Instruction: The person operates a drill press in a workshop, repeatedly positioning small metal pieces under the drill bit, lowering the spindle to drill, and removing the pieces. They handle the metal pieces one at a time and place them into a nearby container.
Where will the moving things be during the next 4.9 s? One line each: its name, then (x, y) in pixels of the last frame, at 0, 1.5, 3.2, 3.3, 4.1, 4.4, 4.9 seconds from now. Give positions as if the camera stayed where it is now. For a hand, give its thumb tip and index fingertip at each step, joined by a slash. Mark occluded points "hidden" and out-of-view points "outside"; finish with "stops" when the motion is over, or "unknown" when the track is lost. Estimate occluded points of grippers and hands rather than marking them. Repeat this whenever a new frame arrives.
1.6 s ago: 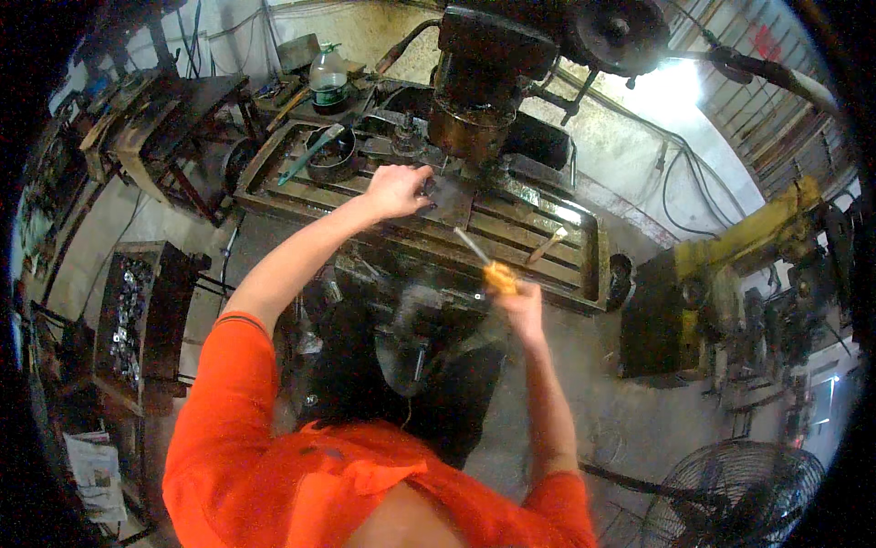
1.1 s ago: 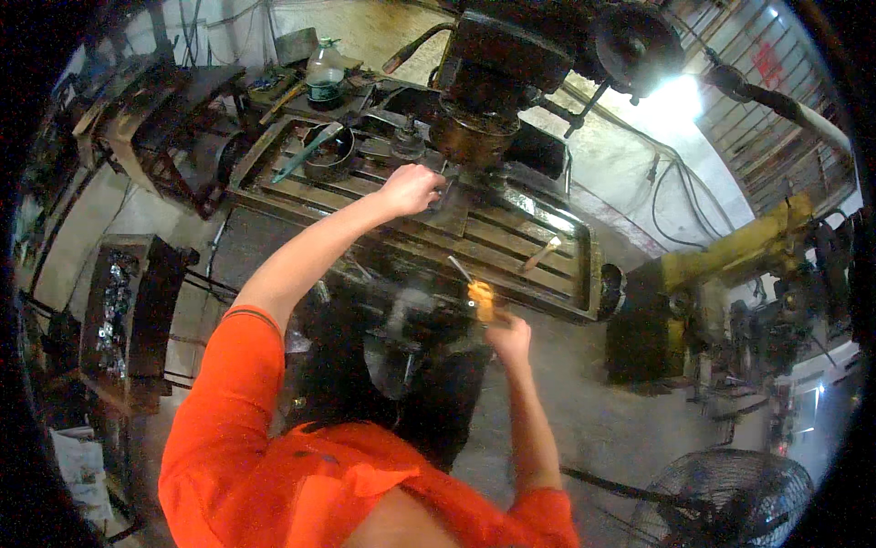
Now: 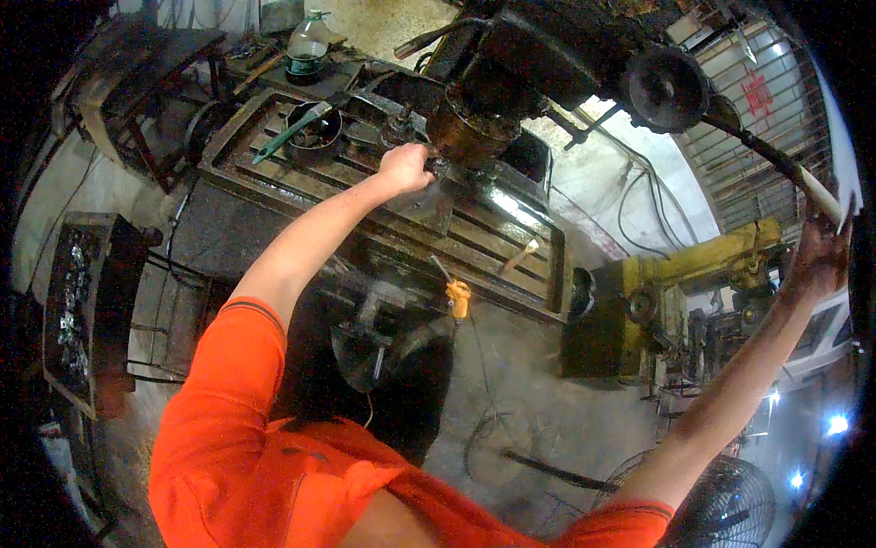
green-handled brush: (290, 133) (300, 122) (416, 193) (417, 193) (404, 197) stops
drill press feed lever with white grip: (786, 166) (705, 214) (678, 226) (678, 227) (658, 230) (669, 239) (695, 241)
left hand: (430, 177)/(423, 161) (282, 151)/(290, 119) (392, 200)/(390, 192) (390, 200)/(388, 192) (383, 205)/(381, 194) (383, 202)/(381, 189) (376, 199)/(376, 184)
right hand: (841, 230)/(833, 200) (731, 309)/(743, 287) (685, 322)/(688, 313) (683, 322)/(685, 313) (654, 327)/(652, 318) (671, 328)/(667, 315) (698, 331)/(700, 301)

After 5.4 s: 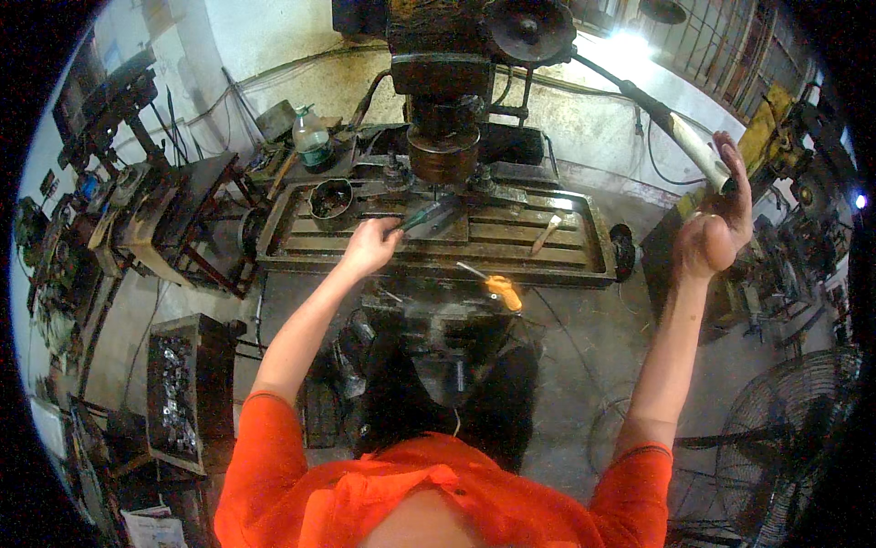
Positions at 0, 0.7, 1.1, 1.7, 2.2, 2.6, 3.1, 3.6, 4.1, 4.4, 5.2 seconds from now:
yellow air blow gun: (502, 289) (502, 289) (502, 289) (502, 289) (508, 292) (500, 294) (496, 294) (482, 327) (422, 285) (477, 219) (519, 253)
green-handled brush: (422, 218) (424, 209) (430, 201) (325, 193) (310, 215) stops
drill press feed lever with white grip: (660, 115) (676, 67) (681, 19) (676, 9) stops
small metal piece: hidden hidden hidden hidden hidden (448, 197) (438, 203) (422, 222) (360, 266) (380, 248) (442, 205)
left hand: (399, 232)/(397, 221) (410, 225)/(407, 213) (416, 220)/(416, 207) (317, 220)/(316, 204) (395, 218)/(380, 209) (451, 200)/(434, 200) (444, 212)/(426, 208) (422, 234)/(413, 214) (364, 278)/(359, 251) (377, 260)/(377, 236) (427, 219)/(437, 205)
right hand: (720, 212)/(725, 147) (733, 110)/(746, 104) (740, 24)/outside (722, 142)/(732, 102) (527, 324)/(526, 309) (509, 317)/(507, 307) (511, 326)/(511, 319) (508, 346)/(491, 327) (454, 304)/(469, 293) (490, 238)/(504, 235) (527, 283)/(524, 279)

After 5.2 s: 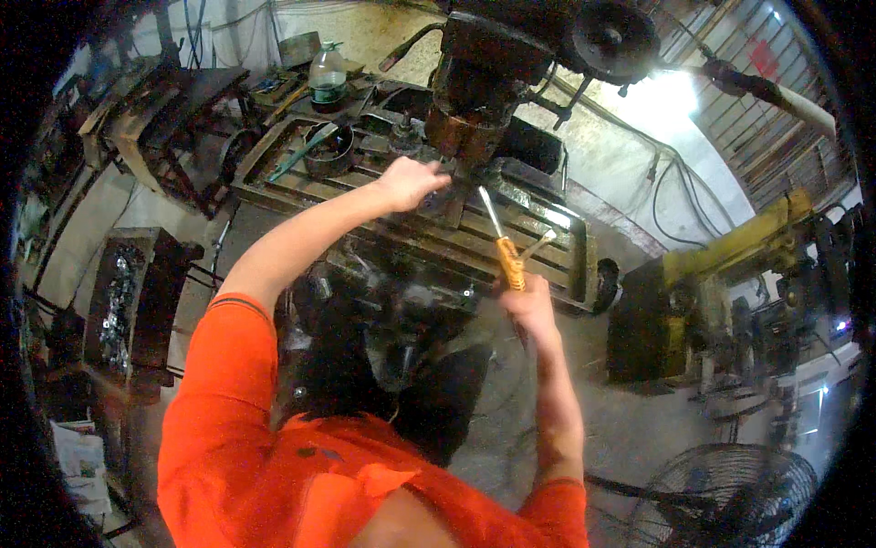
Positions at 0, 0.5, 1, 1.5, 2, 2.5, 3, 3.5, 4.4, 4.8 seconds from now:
yellow air blow gun: (508, 258) (475, 287) stops
drill press feed lever with white grip: (766, 92) (766, 92) (766, 92) (726, 139) (701, 154) (688, 163) (684, 180) (669, 182) (664, 186) (695, 184)
left hand: (420, 191)/(436, 181) (444, 190)/(426, 184) (441, 179)/(427, 166) (441, 180)/(427, 171) (441, 178)/(425, 171) (405, 185)/(402, 166) (282, 225)/(283, 211) (216, 214)/(215, 202) (132, 294)/(128, 292) (135, 293)/(126, 291)
right hand: (505, 290)/(502, 284) (481, 301)/(488, 296) (716, 226)/(719, 194) (816, 254)/(811, 208) (776, 264)/(773, 244) (743, 279)/(746, 256) (708, 281)/(715, 261) (687, 283)/(693, 262) (687, 277)/(689, 252) (720, 273)/(720, 234)

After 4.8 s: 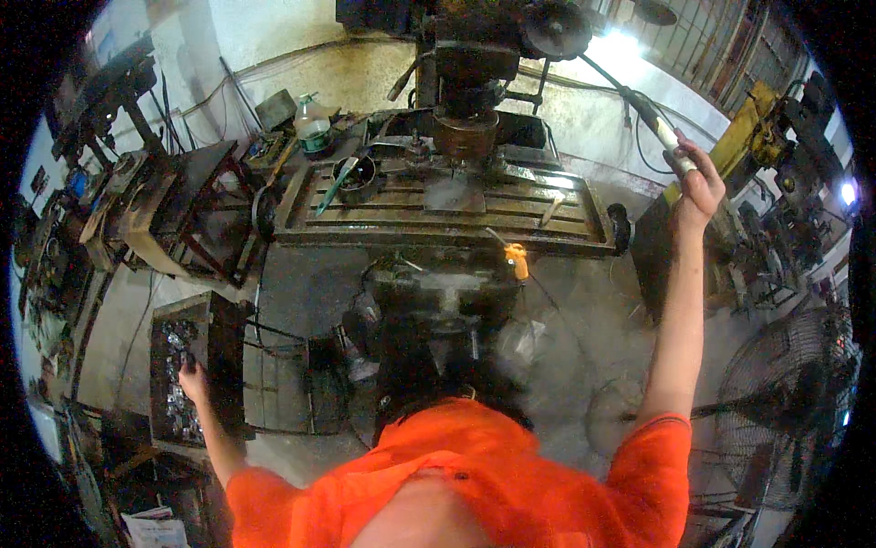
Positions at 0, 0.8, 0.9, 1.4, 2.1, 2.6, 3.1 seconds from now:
yellow air blow gun: (516, 258) (516, 258) (516, 258) (516, 258) (507, 249) (494, 224) (519, 215)
drill press feed lever with white grip: (646, 111) (659, 93) (659, 89) (657, 36) stops
left hand: (196, 361)/(185, 361) (197, 361)/(189, 363) (196, 363)/(188, 365) (192, 366)/(186, 366) (199, 377)/(194, 377) stops
right hand: (692, 166)/(684, 141) (723, 164)/(726, 127) (729, 158)/(730, 123) (710, 155)/(702, 133) (520, 272)/(519, 268) (512, 243)/(523, 234) (524, 239)/(533, 234)

